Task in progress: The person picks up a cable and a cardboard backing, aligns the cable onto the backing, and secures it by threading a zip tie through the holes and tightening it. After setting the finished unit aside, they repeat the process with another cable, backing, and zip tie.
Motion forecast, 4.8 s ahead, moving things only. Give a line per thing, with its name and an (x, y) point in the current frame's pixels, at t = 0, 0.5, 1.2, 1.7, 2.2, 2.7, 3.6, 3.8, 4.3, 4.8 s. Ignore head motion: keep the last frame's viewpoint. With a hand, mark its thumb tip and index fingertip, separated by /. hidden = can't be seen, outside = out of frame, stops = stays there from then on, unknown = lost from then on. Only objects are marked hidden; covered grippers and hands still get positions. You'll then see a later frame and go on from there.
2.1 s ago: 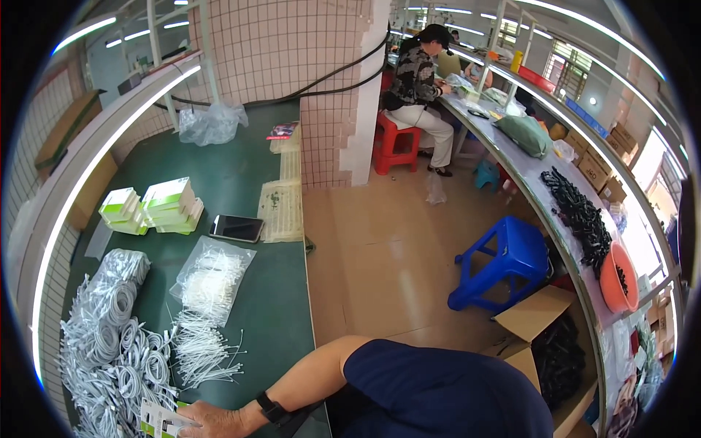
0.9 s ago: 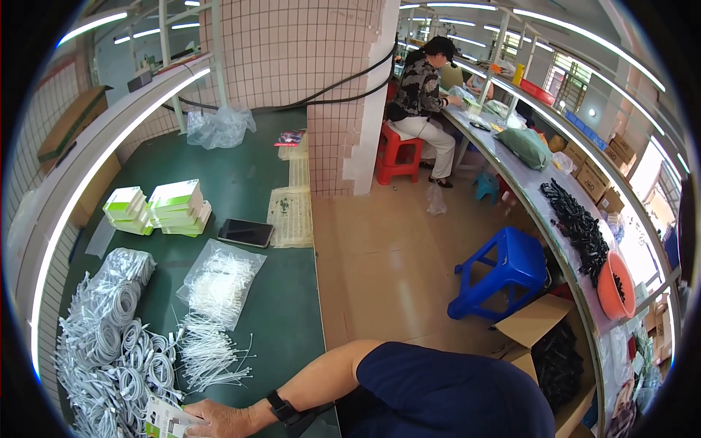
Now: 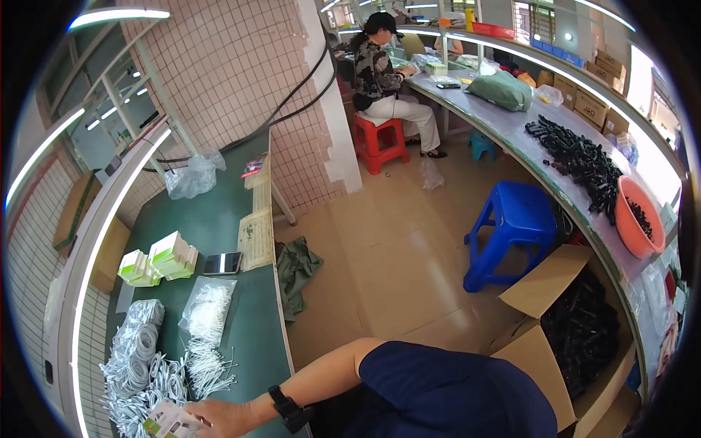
green and white backing card with coiled white cable: (170, 422) (205, 437) (219, 436) outside outside outside outside outside outside outside
right hand: (198, 435)/(192, 418) outside/(201, 429) (228, 437)/(220, 423) outside/(222, 432) outside/(196, 436) outside (192, 436)/(190, 435) (193, 394)/(190, 389) (225, 380)/(222, 377) (213, 374)/(213, 373)

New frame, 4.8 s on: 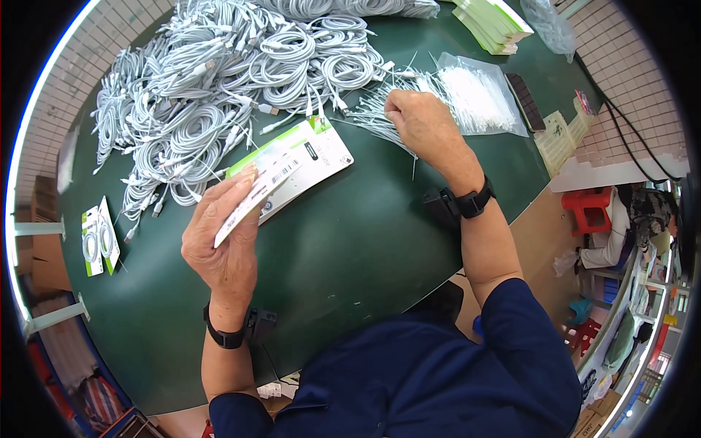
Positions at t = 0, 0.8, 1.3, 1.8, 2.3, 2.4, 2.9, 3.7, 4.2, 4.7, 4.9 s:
green and white backing card with coiled white cable: (259, 197) (274, 186) (273, 188) (265, 194) (272, 201) (279, 215) (349, 259) (296, 224) (297, 226) (297, 212) (282, 209)
white zip tie: hidden (357, 106) (384, 192) (354, 214) (332, 216) (338, 220) (357, 214) (293, 205) (291, 207) (297, 195) (294, 201)
left hand: (256, 199)/(248, 176) (285, 209)/(271, 186) (301, 205)/(277, 205) (302, 213)/(273, 211) (308, 220)/(285, 216) (309, 232)/(296, 227) (344, 259)/(332, 253) (257, 189)/(264, 169) (260, 189)/(268, 170) (288, 204)/(282, 174) (272, 200)/(261, 173)
right hand: (395, 113)/(393, 111) (366, 108)/(367, 105) (356, 186)/(354, 172) (333, 220)/(330, 205) (326, 215)/(317, 208) (332, 221)/(320, 216) (353, 252)/(343, 241) (316, 206)/(296, 211) (313, 210)/(298, 211) (311, 201)/(308, 197) (306, 218)/(302, 217)

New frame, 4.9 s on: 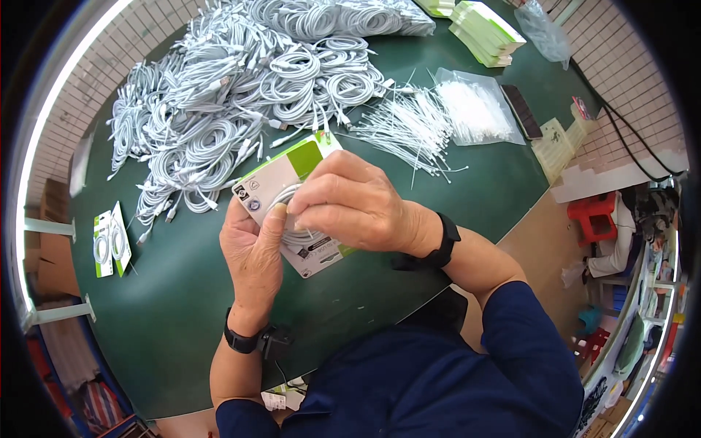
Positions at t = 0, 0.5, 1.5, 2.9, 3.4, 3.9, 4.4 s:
green and white backing card with coiled white cable: (294, 210) (292, 207) (310, 219) (307, 219) (310, 220) (309, 220) (325, 224)
white zip tie: (305, 202) (297, 214) (325, 165) (312, 202) (320, 212) (322, 208) (337, 221)
left hand: (284, 202)/(275, 178) (282, 203)/(273, 176) (306, 206)/(295, 178) unknown
right hand: (315, 219)/(312, 216) (317, 243)/(323, 241) (324, 191)/(326, 178) (330, 208)/(316, 211) (325, 200)/(315, 196) (332, 198)/(315, 192) (331, 190)/(322, 192)

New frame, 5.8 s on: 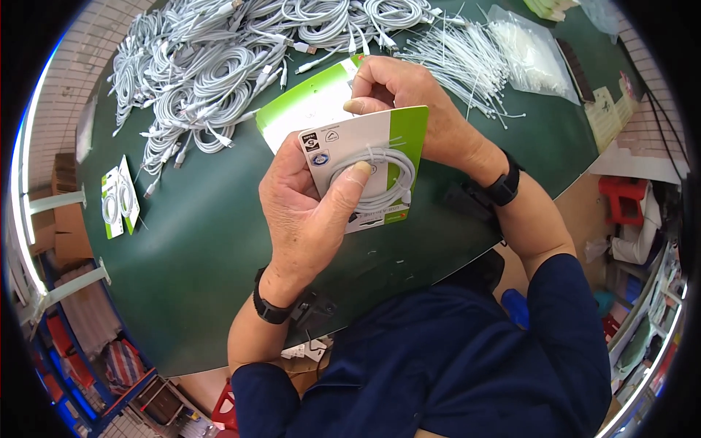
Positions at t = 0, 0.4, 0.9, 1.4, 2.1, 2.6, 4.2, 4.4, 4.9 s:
green and white backing card with coiled white cable: (365, 169) (352, 173) (327, 148) (358, 135) (148, 198) (112, 224) stops
white zip tie: (369, 155) (357, 96) hidden hidden hidden hidden hidden hidden hidden
coiled white USB cable: hidden hidden hidden hidden hidden hidden (318, 45) (322, 61) (336, 58)
left hand: (364, 163)/(338, 129) (353, 150)/(333, 129) (309, 119)/(292, 99) (333, 127)/(322, 102) (120, 216)/(110, 213) (163, 165)/(155, 157) (332, 76)/(327, 59) (300, 74)/(322, 58) (288, 76)/(326, 55)
right hand: (349, 110)/(367, 103) (359, 79)/(365, 79) (342, 129)/(333, 110) (370, 109)/(354, 97) (349, 132)/(336, 119) (344, 138)/(337, 132) (346, 119)/(305, 143) (355, 86)/(316, 93) (375, 65)/(341, 61)

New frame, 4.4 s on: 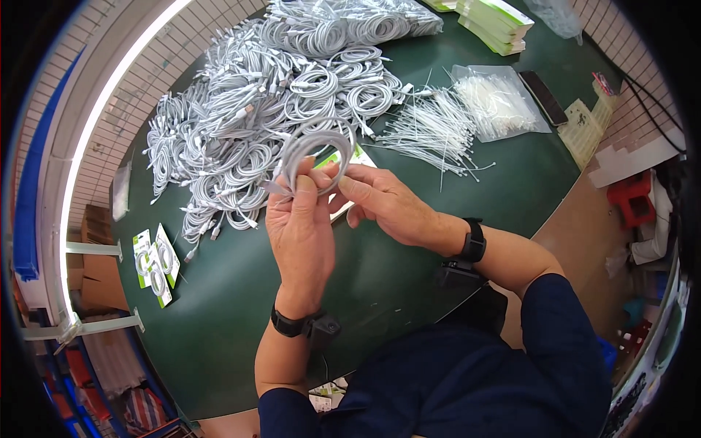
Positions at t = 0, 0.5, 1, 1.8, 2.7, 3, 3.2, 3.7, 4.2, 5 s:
coiled white USB cable: (315, 162) (328, 155) (338, 154) (309, 209) hidden hidden hidden hidden hidden hidden
left hand: (300, 177)/(314, 160) (294, 174)/(321, 151) (303, 175)/(320, 155) (277, 192)/(290, 187) (296, 196)/(294, 171) (311, 197)/(307, 175) (314, 188)/(312, 182) (344, 193)/(345, 194) (347, 200)/(355, 197) (348, 216)/(353, 222)
right hand: (340, 179)/(316, 184) (355, 158)/(333, 156) (368, 144)/(351, 128) (336, 180)/(313, 184) (299, 181)/(310, 196) (320, 197)/(332, 200) (321, 212)/(328, 208) (349, 204)/(355, 200) (352, 211)/(351, 222) (348, 233)/(357, 242)

